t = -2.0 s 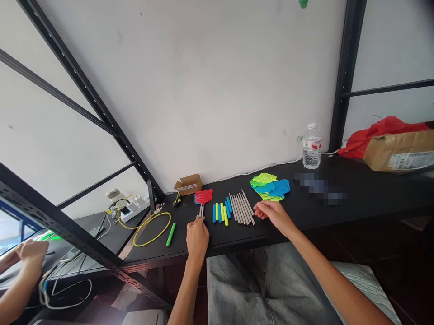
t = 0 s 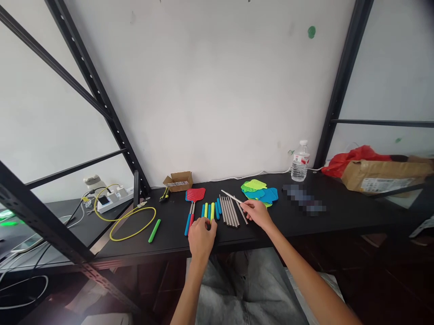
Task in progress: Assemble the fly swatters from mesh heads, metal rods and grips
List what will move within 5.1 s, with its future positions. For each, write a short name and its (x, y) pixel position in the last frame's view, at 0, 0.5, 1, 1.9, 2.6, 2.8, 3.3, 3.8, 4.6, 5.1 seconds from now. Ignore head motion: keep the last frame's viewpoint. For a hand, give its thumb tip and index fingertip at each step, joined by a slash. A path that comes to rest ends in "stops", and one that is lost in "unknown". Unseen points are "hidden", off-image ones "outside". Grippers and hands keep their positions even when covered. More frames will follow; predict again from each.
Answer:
yellow grip: (212, 214) (222, 217) (225, 214) (223, 206) stops
metal rod: (233, 197) (242, 189) (243, 190) (249, 192) stops
left hand: (212, 220)/(211, 228) (215, 223)/(214, 223) (218, 219)/(219, 216) (216, 211)/(218, 209) stops
right hand: (242, 204)/(242, 208) (248, 198)/(247, 202) (247, 198)/(246, 203) (240, 196)/(240, 198) (242, 195)/(240, 198) (242, 194)/(240, 197) (243, 193)/(239, 197) stops

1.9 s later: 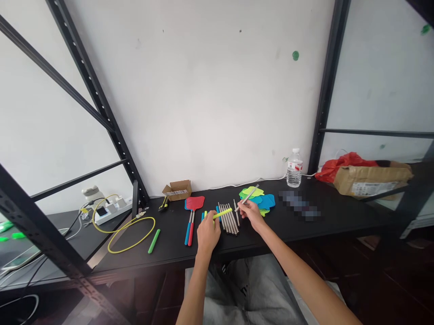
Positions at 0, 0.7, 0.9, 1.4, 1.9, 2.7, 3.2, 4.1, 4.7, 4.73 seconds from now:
right hand: (239, 203)/(239, 205) (241, 202)/(239, 205) (241, 201)/(239, 204) (241, 200)/(238, 204) (241, 201)/(238, 206) (242, 200)/(238, 203) (244, 199)/(238, 204) (243, 199)/(238, 205) (234, 207)/(235, 217) (234, 207)/(234, 217)

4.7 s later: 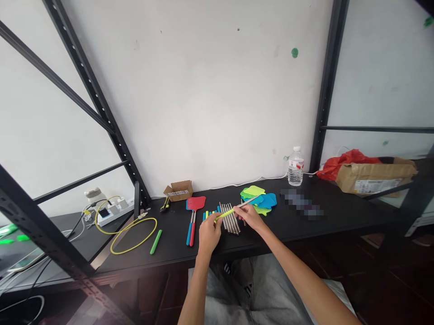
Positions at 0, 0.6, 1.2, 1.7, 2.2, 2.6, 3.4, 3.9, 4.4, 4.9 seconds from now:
metal rod: (246, 203) (244, 202) (240, 203) (239, 204) (238, 205) (237, 206) (237, 206) (237, 207) stops
right hand: (235, 207)/(236, 217) (241, 202)/(235, 205) (251, 195)/(247, 198) (247, 197)/(246, 203) (247, 198)/(249, 207) (243, 200)/(241, 203) (244, 199)/(240, 202) (243, 199)/(248, 211) (243, 200)/(241, 205) (241, 201)/(244, 211)

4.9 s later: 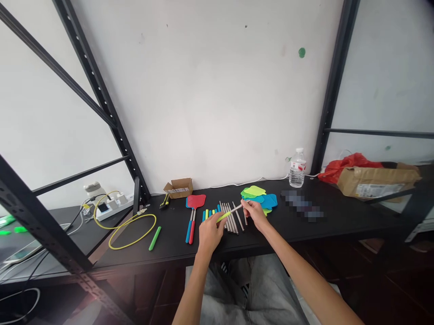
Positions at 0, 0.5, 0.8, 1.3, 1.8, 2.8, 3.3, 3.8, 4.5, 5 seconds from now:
metal rod: (237, 209) (234, 203) (233, 204) (234, 203) (234, 204) (235, 204) (234, 204) (231, 201) stops
yellow mesh head: (254, 190) (254, 190) (254, 190) (252, 190) (254, 176) (249, 183) (250, 180) (246, 173) stops
left hand: (225, 218)/(225, 216) (221, 216)/(222, 214) (220, 216)/(222, 215) (221, 215)/(222, 214) (221, 216)/(222, 213) (222, 216)/(223, 216) (222, 216)/(224, 222) (220, 216)/(222, 224) stops
right hand: (242, 200)/(244, 210) (253, 187)/(254, 188) (256, 185)/(263, 180) (252, 196)/(258, 184) (253, 176)/(256, 178) (256, 185)/(245, 186) (257, 185)/(246, 186) (252, 181)/(243, 183) (245, 184)/(243, 184) (244, 182)/(241, 183)

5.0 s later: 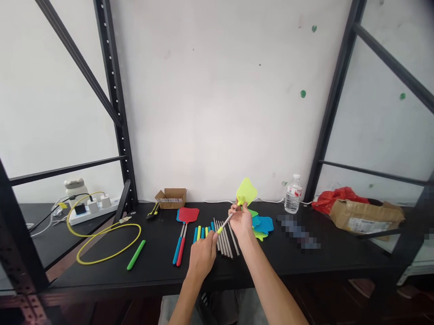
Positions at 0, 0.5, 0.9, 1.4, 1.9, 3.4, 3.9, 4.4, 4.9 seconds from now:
yellow grip: (218, 232) (218, 232) (217, 232) (218, 232) (217, 231) (183, 238) (184, 239) (180, 250) (180, 250)
metal rod: (227, 220) (227, 220) (226, 220) (226, 220) (225, 218) (185, 228) stops
yellow mesh head: (246, 192) (245, 192) (245, 191) (244, 191) (241, 190) (191, 212) stops
green grip: (136, 255) (136, 255) (136, 255) (136, 255) (136, 255) (136, 255) (136, 255) (140, 249) (157, 235)
metal rod: (234, 241) (234, 241) (234, 241) (234, 241) (234, 241) (234, 241) (234, 241) (234, 241) (250, 226)
left hand: (215, 235)/(214, 244) (215, 235)/(214, 244) (215, 235)/(213, 244) (216, 235)/(214, 242) (216, 235)/(214, 241) (181, 242)/(181, 240) (187, 243)/(183, 240) (140, 251)/(127, 252) (159, 243)/(154, 246)
right hand: (245, 200)/(242, 201) (243, 200)/(240, 202) (242, 198)/(240, 204) (242, 200)/(238, 204) (240, 200)/(235, 204) (253, 233)/(247, 232) (252, 235)/(247, 235) (246, 237)/(246, 239) (245, 237)/(249, 246)

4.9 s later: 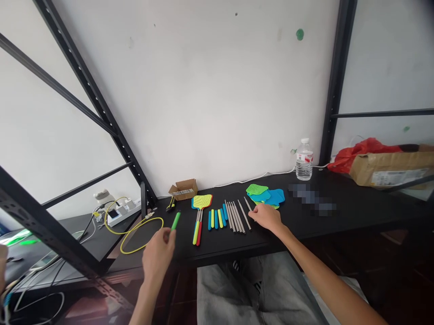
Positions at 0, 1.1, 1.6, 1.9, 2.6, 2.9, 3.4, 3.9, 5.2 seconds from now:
green grip: (174, 225) (242, 219) (243, 219) (244, 217) (241, 217) (236, 224) (230, 226) (230, 225) (235, 228)
metal rod: (248, 205) (268, 200) (265, 201) (264, 202) (261, 205) (252, 210) (243, 208) (243, 207) (251, 215)
green mesh head: (256, 190) (256, 190) (256, 190) (256, 190) (256, 190) (256, 190) (256, 190) (258, 180) (275, 196)
left hand: (176, 231)/(173, 233) (238, 224)/(239, 224) (238, 224)/(240, 224) (236, 223)/(239, 223) (233, 220)/(236, 222) (242, 222)/(243, 223) (234, 219)/(237, 220) (234, 219)/(237, 220) (242, 224)/(245, 226)
right hand: (254, 213)/(259, 220) (259, 203)/(257, 206) (253, 209)/(252, 212) (257, 205)/(253, 205) (261, 202)/(256, 207) (250, 210)/(245, 213) (257, 191)/(266, 180) (261, 180)/(264, 180) (287, 198)/(289, 203)

